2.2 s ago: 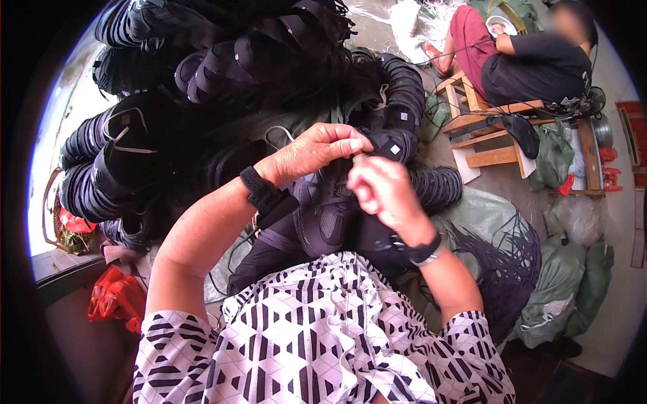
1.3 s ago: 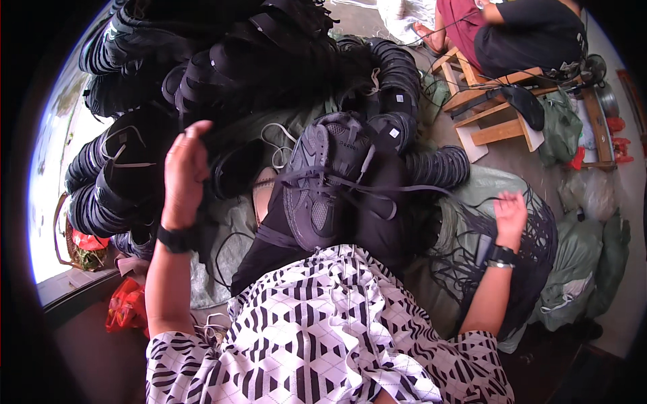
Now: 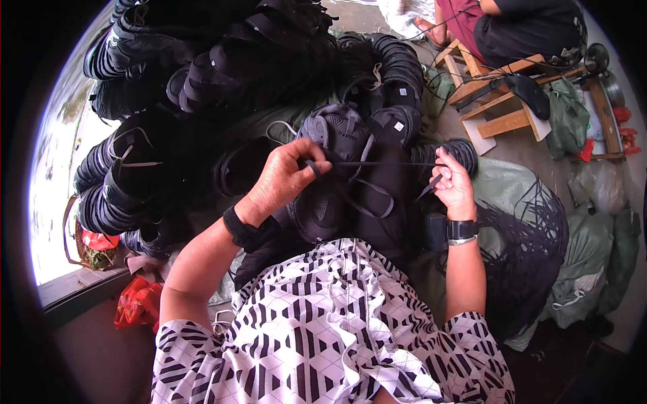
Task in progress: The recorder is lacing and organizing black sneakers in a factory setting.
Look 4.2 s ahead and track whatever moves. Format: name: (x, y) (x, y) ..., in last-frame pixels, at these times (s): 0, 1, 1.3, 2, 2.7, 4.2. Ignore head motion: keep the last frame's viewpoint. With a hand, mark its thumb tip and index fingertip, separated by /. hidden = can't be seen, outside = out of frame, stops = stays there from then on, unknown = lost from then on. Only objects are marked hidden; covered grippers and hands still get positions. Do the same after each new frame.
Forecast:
black flat shoelace: (349, 165) (342, 175) (336, 167) (330, 164) (326, 169) (325, 174)
left hand: (328, 169)/(318, 163) (257, 122)/(261, 115) (213, 92)/(217, 89) (162, 85)/(162, 89) (198, 122)/(208, 126) (300, 162)/(302, 174)
right hand: (443, 148)/(447, 158) (391, 193)/(389, 197) (370, 183)/(375, 177) (373, 163)/(369, 167) (371, 182)/(372, 174) (353, 175)/(359, 172)

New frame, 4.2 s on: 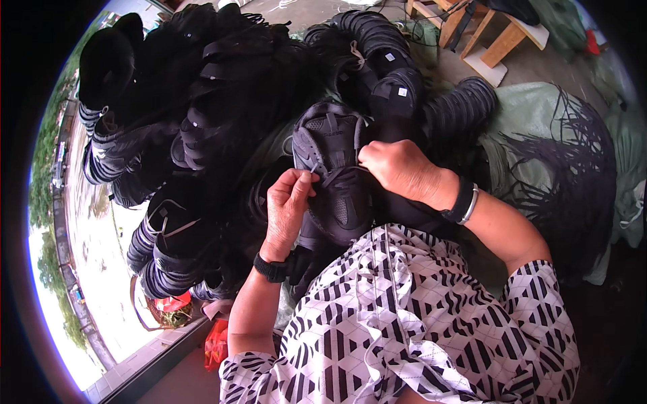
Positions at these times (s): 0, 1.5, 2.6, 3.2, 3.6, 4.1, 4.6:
black sneaker upper: (334, 172) (336, 167) (360, 185) (340, 168) (342, 174) stops
black flat shoelace: (337, 174) (339, 164) hidden (343, 158) (353, 158) stops
left hand: (308, 173)/(316, 182) (316, 172)/(317, 161) (341, 129)/(348, 134) (319, 150)/(320, 147) (323, 153)/(322, 153) (329, 157)/(329, 155) (324, 161)/(337, 137)
right hand: (364, 164)/(368, 159) (376, 152)/(369, 146) (381, 166)/(373, 159) (380, 110)/(370, 116) (376, 119)/(361, 121) (375, 116)/(359, 117) (370, 122)/(357, 125)

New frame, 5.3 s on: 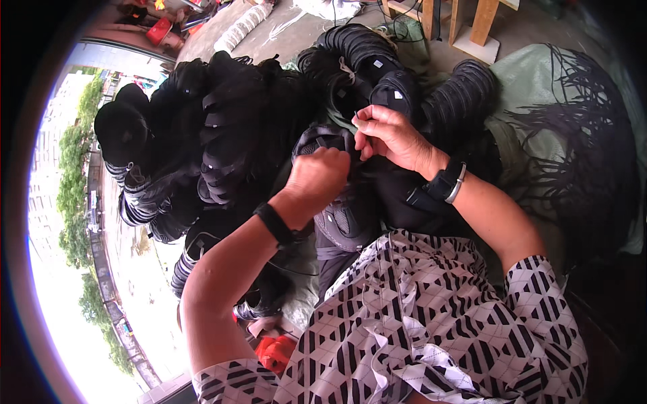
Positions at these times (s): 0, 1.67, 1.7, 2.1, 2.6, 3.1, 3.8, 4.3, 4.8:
black sneaker upper: (342, 194) (341, 188) (341, 188) (344, 188) (345, 189) (344, 189) (338, 182) (336, 187) (333, 186)
black flat shoelace: (353, 162) (336, 181) (336, 181) (337, 181) (337, 183) (341, 175) (337, 175) (323, 181) (334, 171)
left hand: (336, 172)/(337, 166) (323, 168)/(315, 166) (322, 170)/(313, 168) (323, 175)/(318, 174) (321, 177)/(319, 175) (334, 177)/(327, 176) (335, 185)/(336, 205) (266, 184)/(286, 181) (251, 173)/(263, 159)
right hand: (359, 119)/(354, 124) (352, 164)/(351, 162) (352, 164)/(351, 162) (347, 164)/(346, 163) (350, 165)/(347, 163) (345, 154)/(340, 150) (351, 179)/(365, 175) (341, 126)/(358, 153) (435, 80)/(452, 102)

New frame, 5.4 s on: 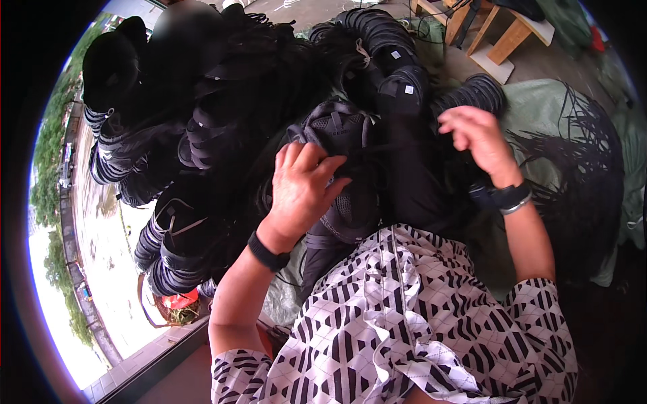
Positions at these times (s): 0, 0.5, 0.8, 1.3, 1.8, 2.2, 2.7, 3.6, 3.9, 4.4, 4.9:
black flat shoelace: (354, 155) (346, 163) (343, 160) (352, 153) (348, 169) (346, 164) (338, 156) (347, 164) (344, 167) (343, 157) (351, 158)
left hand: (340, 181)/(343, 163) (321, 180)/(310, 175) (322, 173)/(314, 177) (323, 160)/(311, 149) (313, 169)/(305, 170) (251, 154)/(246, 156) (262, 169)/(257, 162) (319, 184)/(320, 176) (320, 173)/(321, 169) (324, 174)/(322, 168) (311, 165)/(306, 153)
right hand: (451, 117)/(443, 120) (384, 202)/(386, 197) (397, 156)/(393, 154) (431, 113)/(426, 113) (384, 201)/(381, 196) (382, 177)/(382, 172) (378, 127)/(375, 122) (367, 149)/(369, 140) (363, 147)/(368, 138) (372, 140)/(380, 143) (495, 146)/(493, 142)

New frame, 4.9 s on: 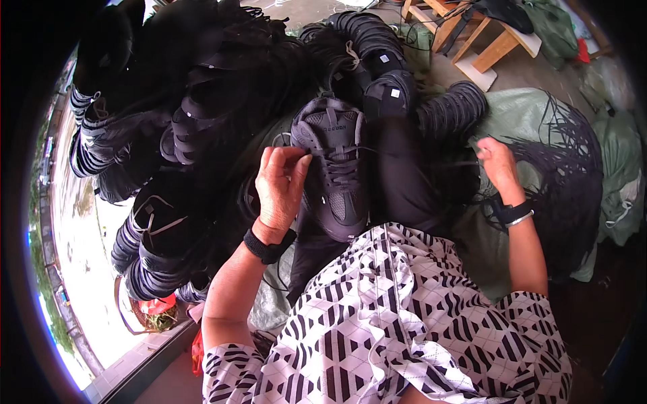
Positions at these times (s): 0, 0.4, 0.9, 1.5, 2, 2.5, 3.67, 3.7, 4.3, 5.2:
left hand: (306, 160)/(302, 148) (323, 166)/(322, 161) (318, 172)/(329, 167) (307, 182)/(313, 169) (273, 152)/(262, 122) (287, 160)/(297, 163) (312, 160)/(314, 171) (313, 159)/(314, 170) (319, 150)/(308, 153) (320, 159)/(339, 142)
right hand: (481, 151)/(479, 147) (373, 135)/(367, 129) (370, 140)/(369, 139) (386, 141)/(389, 146) (386, 117)/(385, 117) (373, 149)/(375, 159) (365, 147)/(374, 158) (365, 147)/(373, 158) (367, 145)/(371, 137) (364, 150)/(365, 148)

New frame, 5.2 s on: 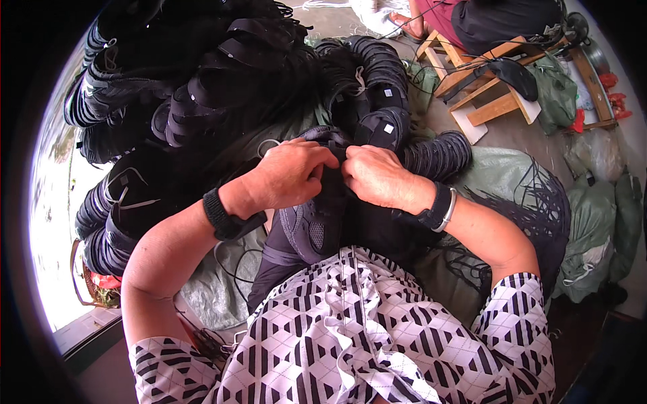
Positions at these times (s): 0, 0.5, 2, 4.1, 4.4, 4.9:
black flat shoelace: (330, 180) (339, 184) (322, 187) (363, 166) (342, 169) (319, 172)
left hand: (310, 182)/(332, 170) (326, 185)/(333, 178) (288, 183)/(299, 167) (321, 107)/(331, 123) (187, 124)/(191, 123) (169, 144)/(178, 142)
right hand: (351, 182)/(352, 179) (382, 138)/(386, 150) (332, 165)/(339, 171) (617, 159)/(614, 144) (563, 163)/(559, 159) (380, 149)/(377, 143)

